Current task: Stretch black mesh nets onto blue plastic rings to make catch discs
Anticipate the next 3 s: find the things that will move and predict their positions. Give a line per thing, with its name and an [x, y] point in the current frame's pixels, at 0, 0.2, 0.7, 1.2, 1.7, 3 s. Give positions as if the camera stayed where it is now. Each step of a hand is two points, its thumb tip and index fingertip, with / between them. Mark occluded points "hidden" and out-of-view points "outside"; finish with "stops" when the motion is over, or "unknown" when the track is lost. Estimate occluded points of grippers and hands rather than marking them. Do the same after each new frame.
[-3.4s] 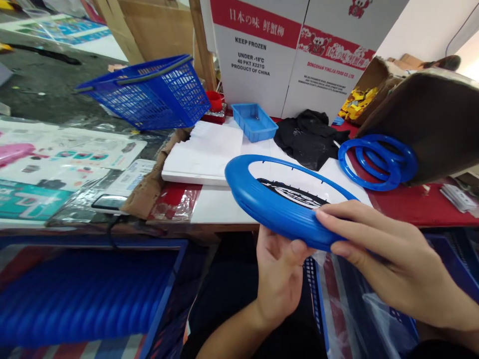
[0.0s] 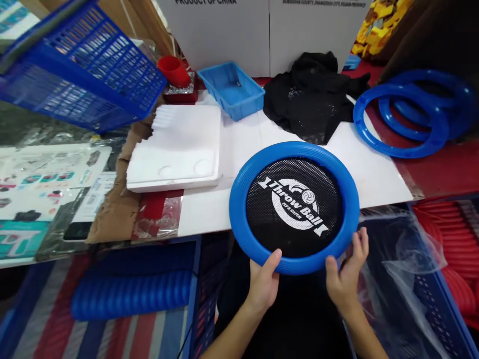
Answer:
blue ring disc with black Throw Ball mesh: [293, 206] [290, 208] [285, 208] [289, 210] [290, 210] [330, 212]
left hand: [282, 244]/[274, 231] [279, 246]/[268, 232] [271, 248]/[253, 229] [272, 250]/[254, 229] [273, 247]/[257, 228] [313, 235]/[340, 204]
right hand: [309, 267]/[338, 237] [335, 247]/[337, 231] [332, 243]/[327, 232] [342, 230]/[337, 223] [335, 244]/[327, 230] [338, 236]/[330, 207]

